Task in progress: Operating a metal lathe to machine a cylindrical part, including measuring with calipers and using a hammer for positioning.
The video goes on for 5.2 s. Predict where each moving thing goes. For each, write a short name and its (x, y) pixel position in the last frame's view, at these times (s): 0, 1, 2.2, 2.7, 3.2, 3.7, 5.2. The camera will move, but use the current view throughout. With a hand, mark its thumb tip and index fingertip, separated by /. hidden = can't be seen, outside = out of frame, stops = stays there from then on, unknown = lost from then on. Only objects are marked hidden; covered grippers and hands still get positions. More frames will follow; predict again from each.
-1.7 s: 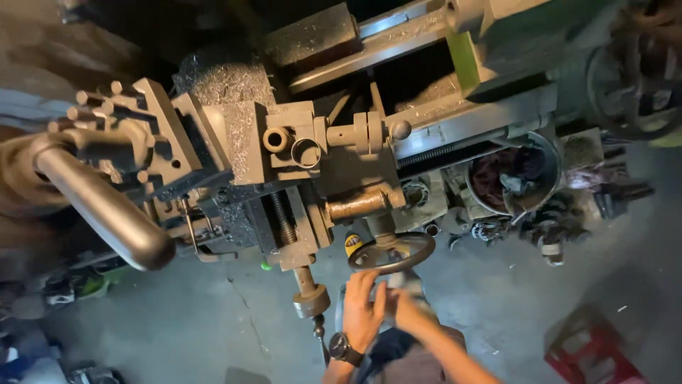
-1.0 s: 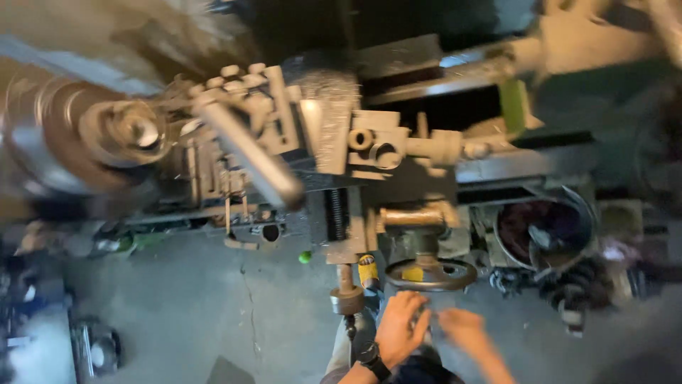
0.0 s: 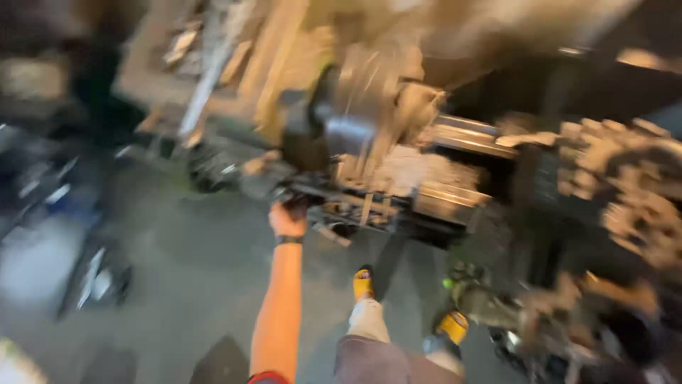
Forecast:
small steel ring: hidden (594, 275) (474, 248) (476, 203) (460, 182) (453, 161) (444, 142)
round lathe chuck holding a metal hub: (362, 107) (362, 107) (362, 107) (362, 107) (382, 114) (377, 119) (382, 117)
lathe spindle control lever: (283, 196) (292, 219) stops
left hand: (273, 203)/(286, 199) (445, 278)/(451, 303) (304, 99)/(329, 124) (340, 27)/(350, 57) (370, 46)/(365, 64) (361, 88)/(352, 79) (356, 94)/(350, 83)
right hand: (591, 374)/(588, 370) (573, 276)/(593, 264) (460, 260)/(478, 235) (464, 217)/(473, 194) (456, 193)/(462, 174) (449, 172)/(458, 152) (441, 153)/(452, 127)

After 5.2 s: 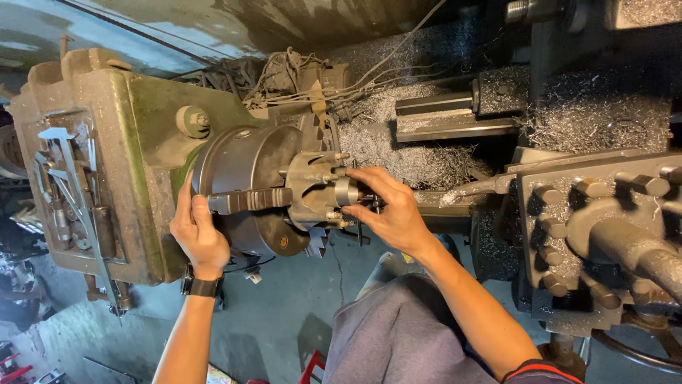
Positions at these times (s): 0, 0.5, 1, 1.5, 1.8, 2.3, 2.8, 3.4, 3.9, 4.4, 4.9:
small steel ring: (345, 192) (345, 193) (389, 193) (379, 210) (369, 207) (410, 233) outside hidden hidden outside outside
large carriage handwheel: (643, 354) (643, 354) (643, 354) (643, 354) (643, 354) (643, 354) (643, 354) (643, 354) (643, 354) (643, 354) (579, 271)
round lathe chuck holding a metal hub: (254, 192) (253, 194) (251, 189) (253, 190) (252, 189) (251, 191) (232, 182) (180, 244) (225, 175) (242, 148) (242, 148)
lathe spindle control lever: (253, 276) (253, 276) (253, 276) (253, 276) (253, 276) (253, 276) (253, 276) (253, 276) (255, 252) (249, 248) (251, 252)
left hand: (199, 194)/(192, 170) (195, 195)/(189, 172) (199, 188)/(193, 167) (198, 192)/(191, 169) (196, 193)/(190, 171) (199, 198)/(191, 180) (184, 192)/(179, 169) (269, 283)/(278, 289) (263, 240)/(275, 239) (255, 238)/(281, 233) (470, 335)/(473, 328)
right hand: (344, 212)/(347, 172) (344, 214)/(346, 172) (371, 214)/(382, 181) (370, 224)/(356, 182) (365, 218)/(347, 181) (404, 251)/(411, 209) outside (306, 277)/(288, 264) (229, 208)/(206, 194) (420, 328)/(423, 312) (598, 294)/(610, 287)

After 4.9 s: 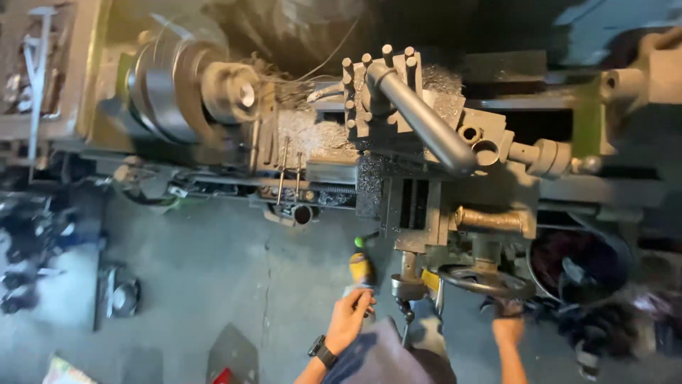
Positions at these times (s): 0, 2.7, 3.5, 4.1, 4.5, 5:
large carriage handwheel: (486, 282) hidden (460, 287) stops
cross-slide ball crank with dial: (406, 305) (392, 300) (381, 314) stops
left hand: (367, 296)/(372, 295) (386, 310)/(395, 291) (459, 280)/(416, 281) (418, 269)/(413, 278) (452, 284)/(412, 284) (434, 279)/(421, 281)

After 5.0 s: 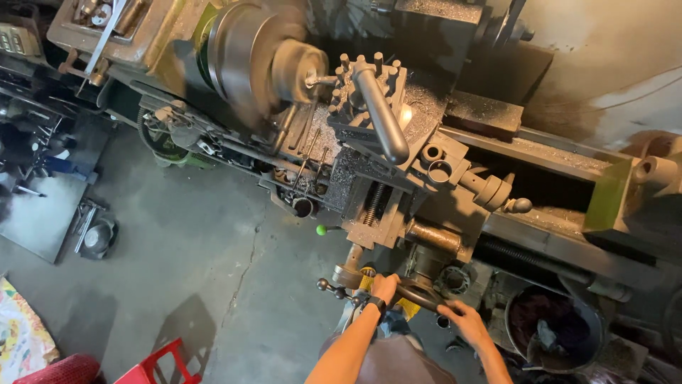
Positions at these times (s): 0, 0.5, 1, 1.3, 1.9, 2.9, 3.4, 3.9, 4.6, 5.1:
left hand: (398, 278)/(386, 279) (399, 274)/(376, 274) (417, 281)/(380, 272) (414, 281)/(380, 273) (402, 273)/(390, 272) (423, 277)/(425, 284) (415, 277)/(415, 285) (407, 275)/(408, 280) (401, 268)/(405, 273) (426, 281)/(425, 285)
right hand: (439, 308)/(444, 309) (428, 303)/(443, 309) (418, 296)/(443, 300) (415, 295)/(438, 300) (426, 297)/(441, 297) (428, 294)/(441, 299) (417, 291)/(437, 295) (427, 297)/(442, 286) (434, 300)/(447, 303) (424, 294)/(442, 296)

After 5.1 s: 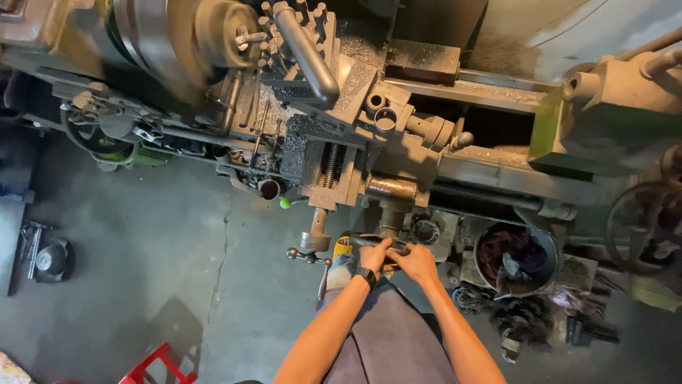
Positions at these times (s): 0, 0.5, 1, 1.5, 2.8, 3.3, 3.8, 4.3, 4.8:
large carriage handwheel: (382, 244) (382, 248) (389, 250) stops
left hand: (388, 239)/(388, 243) (376, 240)/(378, 244) (372, 239)/(374, 241) (368, 237)/(374, 241) (372, 243)/(371, 244) (372, 241)/(374, 244) (379, 245)/(380, 252) (373, 244)/(374, 248) (372, 244)/(374, 246)
right hand: (386, 253)/(405, 251) (376, 254)/(396, 253) (406, 263)/(410, 260) (395, 261)/(407, 259) (406, 266)/(413, 260) (395, 264)/(410, 263) (382, 263)/(405, 262) (374, 261)/(399, 264) (373, 259)/(396, 265)

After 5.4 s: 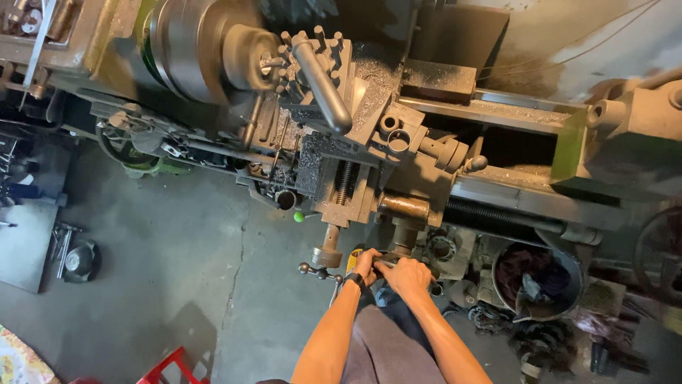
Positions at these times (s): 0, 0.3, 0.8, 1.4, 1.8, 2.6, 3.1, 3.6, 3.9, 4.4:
left hand: (379, 252)/(382, 254) (379, 251)/(381, 254) (405, 268)/(394, 261) (410, 272)/(398, 253) (419, 271)/(399, 254) (403, 273)/(390, 258) (406, 274)/(391, 261) (415, 274)/(397, 260) (417, 274)/(399, 261) (404, 275)/(392, 256)
right hand: (376, 264)/(400, 271) (375, 264)/(400, 270) (423, 255)/(428, 257) (429, 256)/(431, 252) (440, 251)/(433, 255) (427, 262)/(434, 253) (429, 259)/(429, 260) (420, 254)/(426, 257) (421, 260)/(423, 254) (425, 260)/(423, 253)

